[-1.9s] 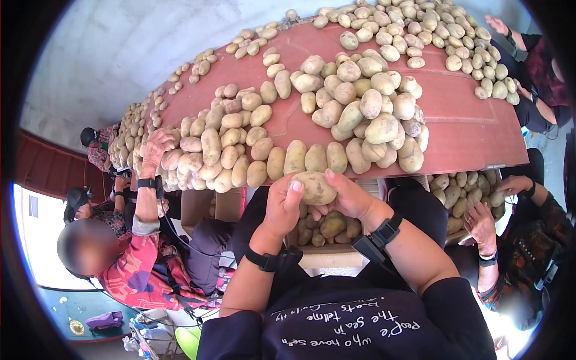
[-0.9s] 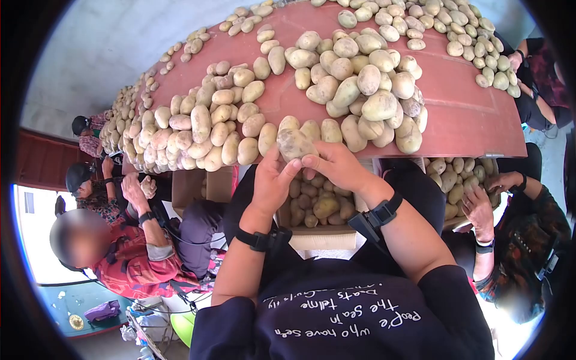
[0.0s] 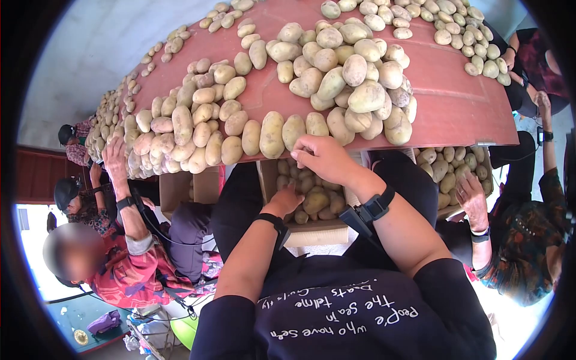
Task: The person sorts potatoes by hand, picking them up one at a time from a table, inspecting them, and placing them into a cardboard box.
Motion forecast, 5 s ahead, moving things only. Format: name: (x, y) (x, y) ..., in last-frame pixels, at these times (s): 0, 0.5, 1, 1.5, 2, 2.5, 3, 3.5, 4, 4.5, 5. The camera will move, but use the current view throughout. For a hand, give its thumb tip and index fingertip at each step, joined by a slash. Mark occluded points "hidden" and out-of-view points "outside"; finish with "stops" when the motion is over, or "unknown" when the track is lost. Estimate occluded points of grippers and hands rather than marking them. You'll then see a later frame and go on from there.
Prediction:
tan oval potato: (355, 69) (355, 69) (356, 70) (296, 88) (271, 154) (285, 153) (306, 203) hidden hidden hidden hidden
long pale potato: (331, 84) (331, 84) (331, 84) (331, 84) (331, 84) (331, 84) (331, 84) (331, 84) (338, 76) (295, 94) (283, 142)
left hand: (302, 194)/(294, 182) (289, 170)/(291, 161) (348, 83)/(366, 53) (271, 80)/(309, 82) (250, 142)/(281, 156) (250, 140)/(291, 141) (307, 189)/(314, 192) (289, 181)/(294, 192) (339, 90)/(332, 64) (290, 100)/(286, 80) (282, 170)/(270, 132)
right hand: (296, 155)/(299, 158) (306, 190)/(313, 185) (304, 195)/(309, 190) (296, 181)/(297, 178) (296, 166)/(279, 142) (292, 178)/(276, 134) (313, 147)/(290, 138) (295, 161)/(292, 163) (297, 191)/(303, 187) (293, 169)/(289, 168) (295, 147)/(286, 127)

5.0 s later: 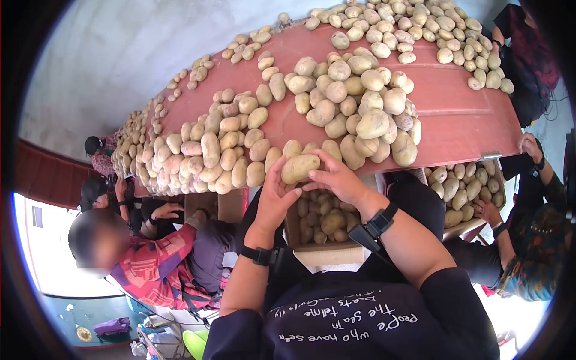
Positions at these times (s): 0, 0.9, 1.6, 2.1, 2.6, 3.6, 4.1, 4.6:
large pale potato: (373, 124) (373, 124) (362, 123) (270, 167) (271, 173) hidden hidden hidden
left hand: (299, 191)/(289, 158) (310, 207)/(303, 211) (363, 127)/(352, 113) (252, 171)/(267, 156) (265, 188)/(250, 163) (318, 232)/(316, 219) (300, 227)/(301, 227) (332, 117)/(318, 103)
right hand: (310, 171)/(303, 154) (322, 212)/(322, 204) (316, 211)/(316, 207) (294, 184)/(285, 177) (278, 174)/(268, 165) (302, 197)/(302, 190) (305, 206)/(310, 201) (313, 217)/(316, 210)

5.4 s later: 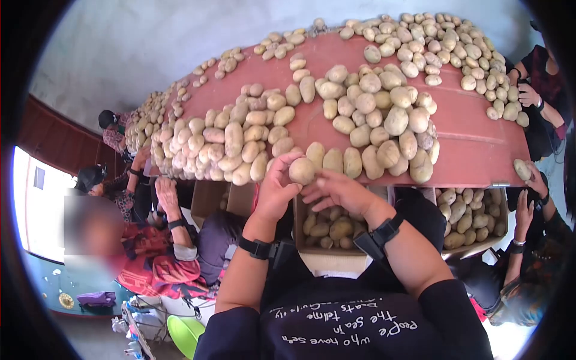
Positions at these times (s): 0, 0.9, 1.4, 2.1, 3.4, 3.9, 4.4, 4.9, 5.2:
pinkish tan potato: (301, 170) (332, 235) hidden hidden hidden hidden hidden hidden hidden
yellow oval potato: (344, 124) (344, 124) (344, 124) (346, 125) (304, 179) (306, 187) (316, 223) hidden hidden
left hand: (299, 187)/(300, 154) (331, 218)/(340, 225) (351, 229)/(354, 231) (343, 125)/(349, 117) (296, 181)/(306, 168) (288, 180)/(295, 173) (322, 231)/(323, 224) (332, 242)/(333, 231) (312, 177)/(315, 188)
right hand: (318, 180)/(304, 175) (322, 206)/(315, 199) (320, 210)/(317, 205) (326, 218)/(327, 214) (320, 197)/(308, 172) (313, 190)/(305, 173) (318, 209)/(314, 200) (323, 215)/(321, 209) (331, 225)/(333, 218)

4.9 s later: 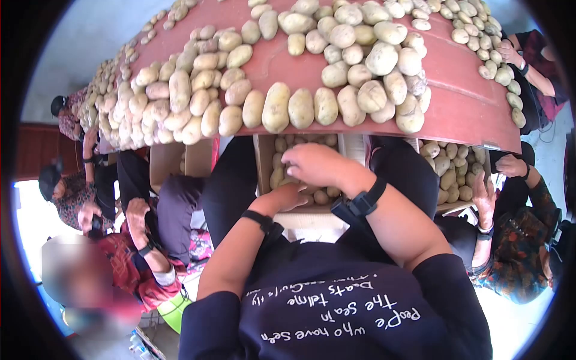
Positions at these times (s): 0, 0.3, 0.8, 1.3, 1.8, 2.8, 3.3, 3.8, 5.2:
small yellow oblong potato: (296, 43) (296, 43) (297, 44) (286, 56) (261, 103) (283, 198) stops
small pale round potato: (316, 41) (316, 41) (316, 41) (316, 41) (316, 41) (316, 41) (316, 41) (294, 36) (276, 160)
left hand: (305, 200)/(306, 187) (276, 126)/(280, 139) (305, 46)/(287, 36) (292, 50)/(290, 54) (241, 104)/(260, 90) (277, 206)/(279, 189) (285, 51)/(285, 46) (301, 41)/(284, 40) (274, 163)/(280, 141)
right hand: (293, 172)/(289, 164) (304, 183)/(305, 174) (301, 185)/(302, 179) (300, 187)/(302, 178) (292, 131)/(276, 137) (299, 180)/(302, 172) (297, 193)/(302, 186) (299, 189)/(305, 180) (298, 158)/(276, 139)

